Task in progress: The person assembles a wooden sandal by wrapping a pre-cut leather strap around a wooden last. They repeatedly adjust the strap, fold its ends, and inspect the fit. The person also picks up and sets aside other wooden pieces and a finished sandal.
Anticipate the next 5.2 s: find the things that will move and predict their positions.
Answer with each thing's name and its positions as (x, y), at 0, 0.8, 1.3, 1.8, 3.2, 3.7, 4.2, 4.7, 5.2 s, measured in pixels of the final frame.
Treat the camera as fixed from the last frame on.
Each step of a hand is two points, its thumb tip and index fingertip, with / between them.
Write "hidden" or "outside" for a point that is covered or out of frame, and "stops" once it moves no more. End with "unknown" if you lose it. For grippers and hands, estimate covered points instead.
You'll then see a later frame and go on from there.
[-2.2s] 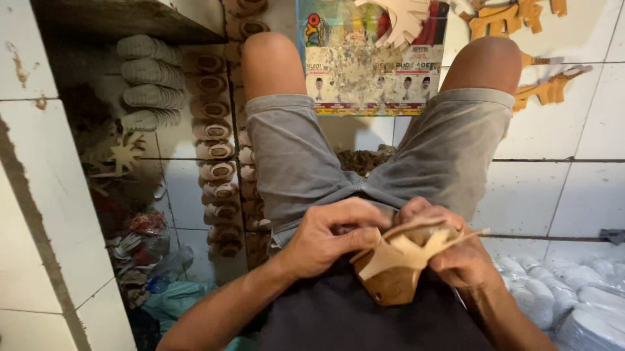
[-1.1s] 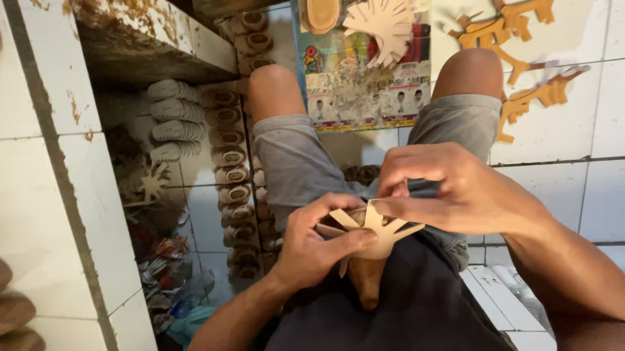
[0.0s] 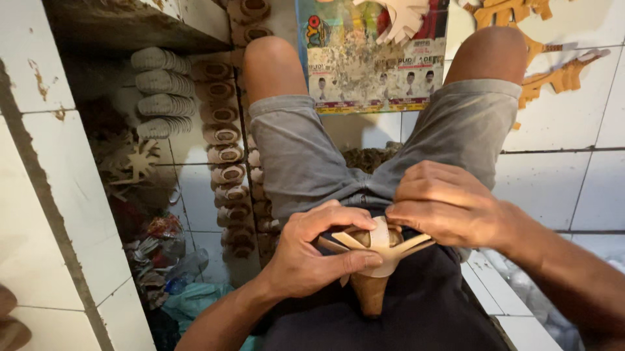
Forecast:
wooden last with beige sandal upper and insole: (371, 259) (389, 276) (385, 272) (348, 248) (360, 234) (379, 263) (386, 229) (394, 245) (378, 229)
left hand: (372, 263)/(368, 226) (384, 300)/(380, 259) (385, 292)/(375, 244) (324, 242)/(322, 207) (353, 236)/(354, 196) (367, 285)/(376, 232) (365, 210)/(366, 199) (384, 217)/(431, 181) (364, 227)/(362, 211)
right hand: (398, 221)/(391, 205) (413, 283)/(409, 256) (425, 278)/(403, 252) (366, 215)/(361, 209) (385, 191)/(383, 198) (405, 239)/(343, 176) (418, 215)/(425, 131) (432, 245)/(418, 147) (403, 234)/(399, 144)

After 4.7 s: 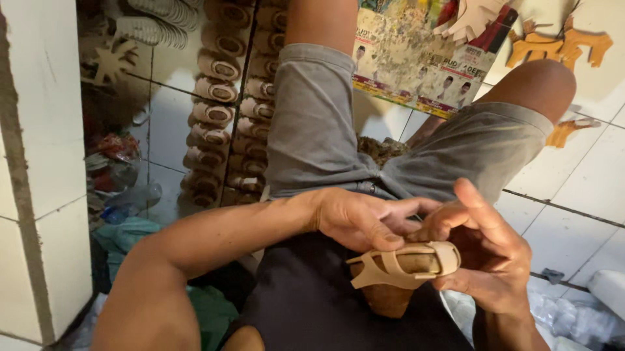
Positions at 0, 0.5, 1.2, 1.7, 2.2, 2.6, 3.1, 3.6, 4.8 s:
wooden last with beige sandal upper and insole: (402, 273) (403, 259) (393, 271) (404, 164) (436, 117) (444, 104) (444, 95) (449, 89) (431, 79)
left hand: (404, 244)/(452, 218) (401, 258)/(398, 238) (381, 253)/(411, 252) (415, 103)/(435, 103) (462, 45)/(479, 38) (454, 39)/(466, 22) (420, 109)/(442, 38) (416, 103)/(439, 38) (416, 95)/(433, 44)
right hand: (442, 285)/(464, 186) (415, 265)/(446, 177) (415, 298)/(438, 187) (400, 164)/(384, 153) (412, 142)/(379, 146) (477, 132)/(466, 80) (475, 122)/(467, 75) (465, 119)/(467, 83) (475, 114)/(471, 82)

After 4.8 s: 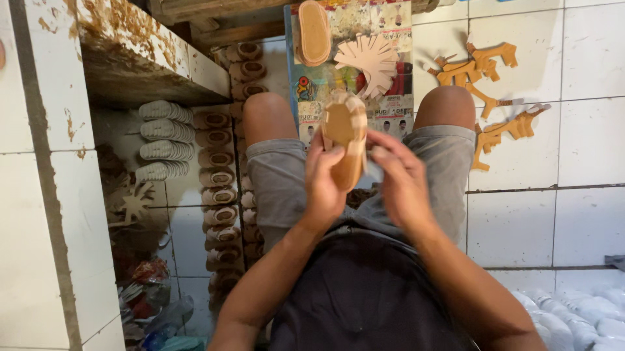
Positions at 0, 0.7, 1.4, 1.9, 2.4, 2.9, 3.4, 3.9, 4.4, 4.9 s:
wooden last with beige sandal upper and insole: (345, 139) (389, 283) (379, 272) (372, 276) (374, 278) (395, 258) (386, 185) (378, 173) (395, 155) (397, 159)
left hand: (337, 154)/(337, 118) (366, 303)/(374, 283) (367, 278)/(369, 270) (362, 266)/(369, 267) (365, 274)/(374, 263) (401, 289)/(412, 230) (368, 185)/(365, 143) (368, 178)/(354, 131) (337, 99)/(408, 107) (340, 127)/(388, 119)
right hand: (382, 151)/(372, 131) (429, 328)/(396, 281) (419, 285)/(395, 259) (417, 270)/(391, 251) (418, 284)/(394, 259) (420, 260)/(403, 208) (423, 183)/(391, 155) (413, 176)/(378, 163) (386, 192)/(424, 162) (401, 197)/(425, 174)

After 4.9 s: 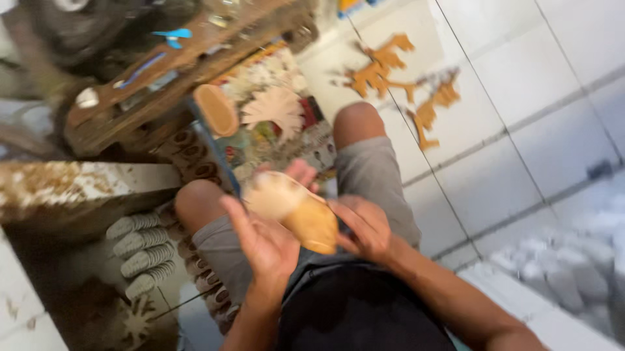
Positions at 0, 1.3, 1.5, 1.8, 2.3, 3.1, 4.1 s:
wooden last with beige sandal upper and insole: (291, 210) (318, 155) (317, 156) (316, 157) (308, 157) stops
tan leather heel strap: (430, 107) (434, 111) (434, 158) (455, 141) (510, 93) (374, 150) (331, 201)
bunch of tan leather straps: (444, 94) (444, 94) (444, 94) (451, 109) (437, 146) stops
left hand: (231, 205)/(276, 174) (329, 167)/(313, 134) (327, 168)/(312, 136) (329, 169)/(302, 140) (378, 181)/(371, 157) (309, 172)/(358, 152) (277, 239)/(273, 216)
right hand: (326, 231)/(332, 204) (415, 96)/(415, 92) (407, 133)/(406, 131) (481, 111)/(487, 113) outside/(614, 99) (462, 158)/(443, 149) (316, 233)/(308, 197)

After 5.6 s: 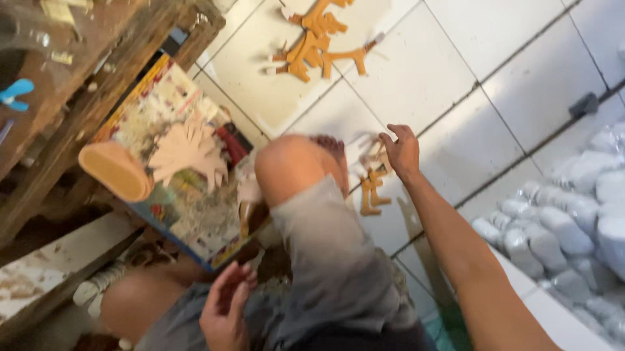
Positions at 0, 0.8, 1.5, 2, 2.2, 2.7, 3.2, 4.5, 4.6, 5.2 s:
wooden last with beige sandal upper and insole: (250, 203) (250, 203) (250, 203) (250, 203) (250, 203) (250, 203) (250, 203) (231, 217) (231, 217) (235, 209)
tan leather heel strap: (348, 55) (398, 99) (255, 217) (236, 254) (244, 262) (237, 260) (243, 263) (377, 109) (376, 106) (353, 74)
left hand: (242, 283)/(233, 266) (242, 243)/(240, 225) (167, 335)/(184, 292) outside/(148, 331) outside outside outside/(166, 346) (247, 221)/(215, 204) (248, 219)/(216, 203) (252, 223)/(220, 204)
right hand: (372, 120)/(382, 109) (418, 64)/(428, 74) (258, 242)/(246, 233) (229, 348)/(206, 336) outside/(188, 329) outside/(164, 343) outside/(197, 347) (357, 127)/(359, 117) (356, 123)/(357, 112) (261, 4)/outside

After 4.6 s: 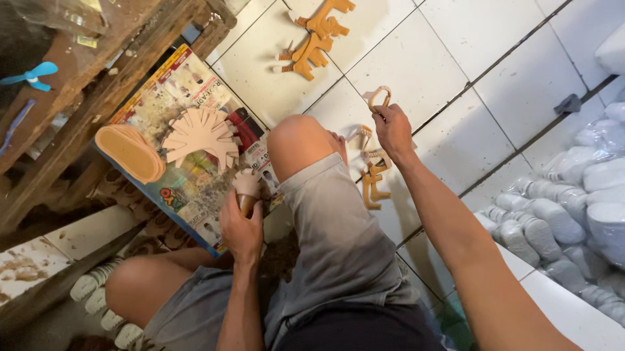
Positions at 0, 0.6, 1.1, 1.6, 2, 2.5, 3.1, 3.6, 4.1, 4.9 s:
wooden last with beige sandal upper and insole: (246, 193) (247, 187) (246, 189) (226, 224) (200, 270) outside outside outside (165, 318) (198, 247)
tan leather heel strap: (379, 98) (357, 70) stops
tan leather heel strap: (329, 10) (331, 9) outside (269, 160) (237, 189) (233, 189) (228, 189) (238, 201) (243, 190) (309, 175)
left hand: (260, 198)/(230, 181) (262, 205)/(232, 186) (265, 203)/(232, 187) (209, 222)/(221, 190) (177, 255)/(196, 231) (158, 293)/(173, 284) (156, 331)/(175, 318) (174, 325)/(187, 309) (192, 292)/(197, 271) (196, 216)/(211, 196)
right hand: (366, 102)/(366, 93) outside outside (282, 178)/(268, 174) (222, 243)/(200, 232) (221, 237)/(210, 230) (206, 294)/(175, 277) (198, 307)/(163, 279) (225, 293)/(222, 283) (296, 239)/(298, 228)

